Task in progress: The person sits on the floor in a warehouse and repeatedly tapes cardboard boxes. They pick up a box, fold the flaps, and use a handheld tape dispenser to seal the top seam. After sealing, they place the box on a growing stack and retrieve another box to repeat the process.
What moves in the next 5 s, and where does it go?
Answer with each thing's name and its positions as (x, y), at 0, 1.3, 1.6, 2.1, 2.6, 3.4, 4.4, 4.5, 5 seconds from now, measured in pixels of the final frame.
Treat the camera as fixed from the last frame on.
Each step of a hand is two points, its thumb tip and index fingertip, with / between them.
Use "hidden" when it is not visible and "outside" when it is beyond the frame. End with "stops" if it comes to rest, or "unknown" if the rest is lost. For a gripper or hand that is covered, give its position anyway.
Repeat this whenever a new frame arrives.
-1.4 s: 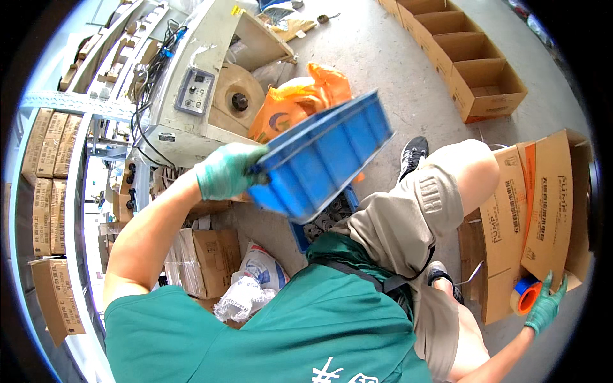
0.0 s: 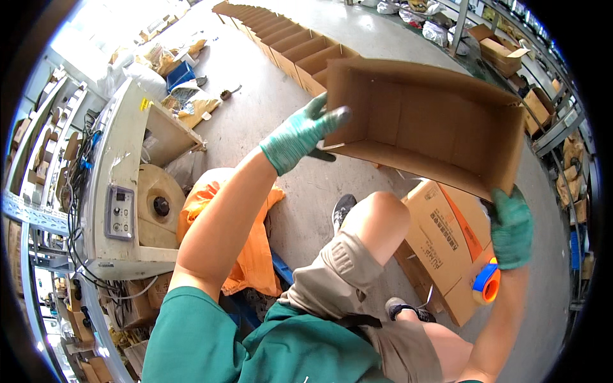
blue and orange tape dispenser: (487, 282) (487, 282) (490, 286) (486, 274) (489, 276) (494, 298) stops
printed cardboard box: (424, 124) (293, 119) (319, 124) stops
printed cardboard box: (448, 239) (448, 239) (448, 239) (444, 237) (459, 240) (473, 195) (492, 217) (489, 214) (485, 223)
left hand: (346, 111)/(335, 98) (255, 141)/(247, 137) (304, 114)/(305, 108) (408, 178)/(407, 177) (436, 176)/(436, 172) (415, 126)/(424, 114) (459, 190)/(477, 159) (456, 197)/(466, 180) (464, 179)/(469, 139)
right hand: (495, 203)/(495, 193) (481, 291)/(486, 276) (489, 292)/(506, 278) (473, 282)/(477, 269) (472, 280)/(478, 271) (522, 249)/(542, 231) (511, 258)/(512, 244) (514, 258)/(516, 246) (527, 247)/(530, 242)

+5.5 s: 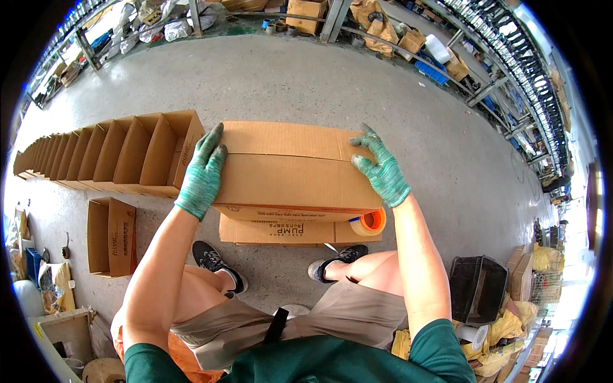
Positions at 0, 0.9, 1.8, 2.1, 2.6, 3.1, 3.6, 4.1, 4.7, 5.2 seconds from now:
blue and orange tape dispenser: (370, 221) (380, 187) (343, 153) (348, 143) (344, 151) (345, 150) (344, 150) (324, 150) (305, 155) (352, 150)
printed cardboard box: (295, 170) (297, 172) (292, 174) (291, 174) (259, 180) (259, 180) (259, 180) (259, 180) (278, 178) (283, 174)
left hand: (222, 148)/(221, 129) (221, 157)/(227, 134) (229, 157)/(233, 132) (229, 154)/(232, 132) (282, 129)/(305, 153) (302, 130)/(327, 144) (297, 129)/(327, 147) (204, 134)/(216, 143) (217, 162)/(213, 163) (227, 142)/(238, 139)
right hand: (353, 160)/(351, 144) (359, 207)/(361, 193) (365, 145)/(343, 148) (365, 134)/(342, 125) (368, 147)/(344, 130) (367, 146)/(346, 128) (366, 149)/(346, 136) (340, 148)/(330, 135) (317, 147)/(310, 133) (371, 149)/(360, 139)

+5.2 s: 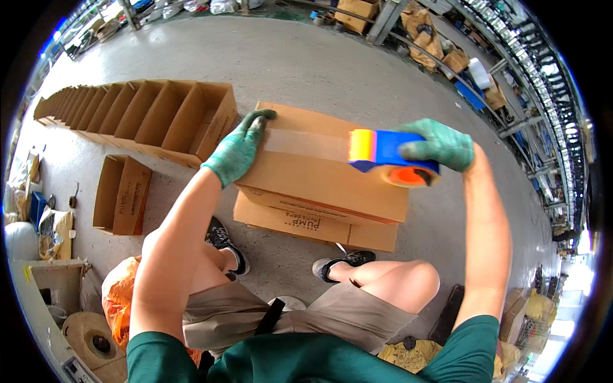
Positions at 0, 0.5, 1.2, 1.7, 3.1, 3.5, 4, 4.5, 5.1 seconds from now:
blue and orange tape dispenser: (393, 157) (453, 193) (405, 188) hidden (380, 196) stops
printed cardboard box: (122, 194) (122, 194) (122, 194) (122, 194) (122, 194) (122, 194) (122, 194) (122, 194) (88, 189)
printed cardboard box: (321, 165) (341, 164) (336, 168) (328, 165) (253, 108) (138, 183) (156, 206) (129, 197) (116, 197)
left hand: (265, 121)/(276, 120) (270, 130)/(269, 117) (276, 141)/(271, 118) (278, 140)/(274, 121) (145, 145)/(149, 122) (108, 240)/(115, 237) (170, 244)/(162, 233) (143, 224)/(139, 215) (127, 228)/(123, 220)
right hand: (410, 159)/(399, 147) (456, 196)/(456, 187) (388, 197)/(388, 191) (411, 165)/(415, 153) (376, 169)/(377, 138) (385, 177)/(378, 156) (369, 200)/(364, 193) (360, 202)/(356, 198) (345, 215)/(342, 210)

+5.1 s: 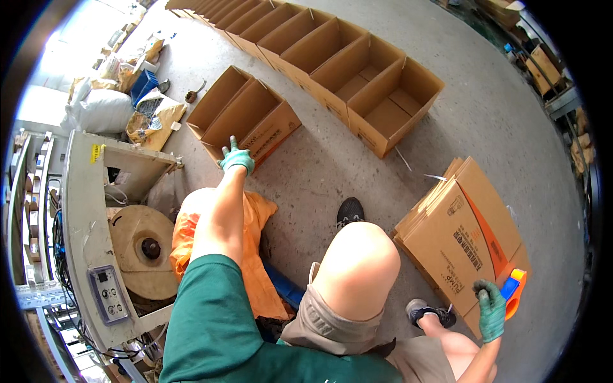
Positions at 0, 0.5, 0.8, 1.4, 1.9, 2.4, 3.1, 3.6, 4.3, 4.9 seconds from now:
blue and orange tape dispenser: (512, 291) (514, 288) (510, 278) (518, 283) (501, 317) stops
printed cardboard box: (253, 124) (262, 140) stops
printed cardboard box: (466, 244) (466, 244) (467, 241) (488, 227) (501, 207) (517, 241) (519, 217) (518, 236) (513, 248) (514, 256)
left hand: (250, 161)/(248, 150) (417, 157)/(423, 146) (426, 182)/(420, 183) (441, 133)/(444, 128) (420, 111)/(429, 95) (426, 134)/(439, 115) (454, 171)/(459, 154) (501, 231)/(518, 149) (497, 192)/(493, 129) (494, 176)/(498, 153)
right hand: (483, 293)/(481, 285) (499, 301)/(514, 280) (492, 289)/(499, 273) (507, 279)/(509, 274) (542, 291)/(559, 281) (549, 301)/(555, 297) (561, 283)/(563, 278) (538, 274)/(541, 259) (549, 263)/(556, 252) (537, 274)/(544, 264)

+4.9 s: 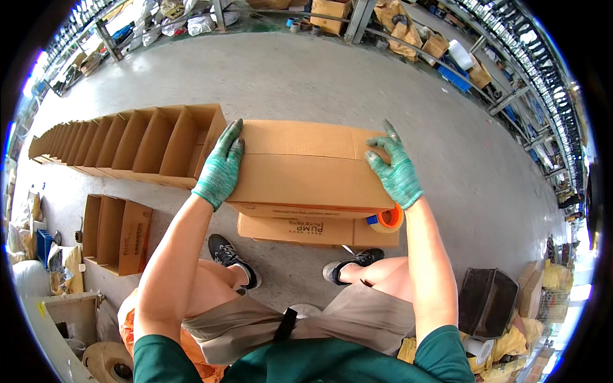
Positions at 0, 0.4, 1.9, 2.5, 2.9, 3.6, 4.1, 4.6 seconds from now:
blue and orange tape dispenser: (386, 218) (386, 218) (358, 148) (352, 148) (331, 151) (340, 145) (448, 169) (416, 177)
printed cardboard box: (309, 169) (314, 169) (294, 170) (294, 170) (294, 170) (307, 172) (322, 162) (324, 167)
left hand: (240, 139)/(240, 122) (243, 144)/(243, 123) (305, 140)/(324, 166) (269, 133)/(272, 143) (209, 145)/(217, 148) (250, 139)/(257, 135) (252, 144)/(252, 131) (252, 149)/(251, 134)
right hand: (369, 156)/(370, 144) (388, 180)/(390, 167) (387, 139)/(373, 137) (374, 146)/(370, 140) (346, 145)/(356, 145) (354, 142)/(341, 128) (457, 168)/(452, 157) (406, 175)/(397, 162)

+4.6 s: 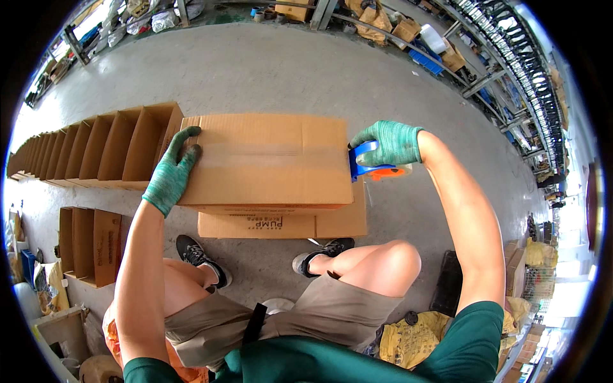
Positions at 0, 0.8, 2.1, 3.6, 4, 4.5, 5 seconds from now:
blue and orange tape dispenser: (375, 163) (350, 180) (350, 180) (350, 180) (350, 180) (342, 175) (346, 175)
printed cardboard box: (70, 240) (70, 240) (70, 240) (70, 240) (54, 235) (59, 232) (59, 232)
printed cardboard box: (97, 247) (97, 247) (97, 247) (97, 247) (65, 240) (72, 237) (72, 237)
printed cardboard box: (265, 162) (251, 165) (163, 151) (103, 245) (92, 243) stops
printed cardboard box: (282, 224) (282, 224) (282, 224) (282, 224) (282, 224) (282, 224) (282, 190)
left hand: (199, 148)/(198, 133) (207, 152)/(198, 131) (85, 146)/(119, 141) (124, 276)/(122, 271) (110, 271)/(105, 265) (152, 179)/(156, 170) (206, 177)/(204, 177)
right hand: (364, 162)/(355, 148) (350, 144)/(352, 139) (318, 161)/(324, 107) (321, 208)/(314, 201) (299, 216)/(291, 210) (346, 191)/(345, 167) (333, 196)/(329, 185)

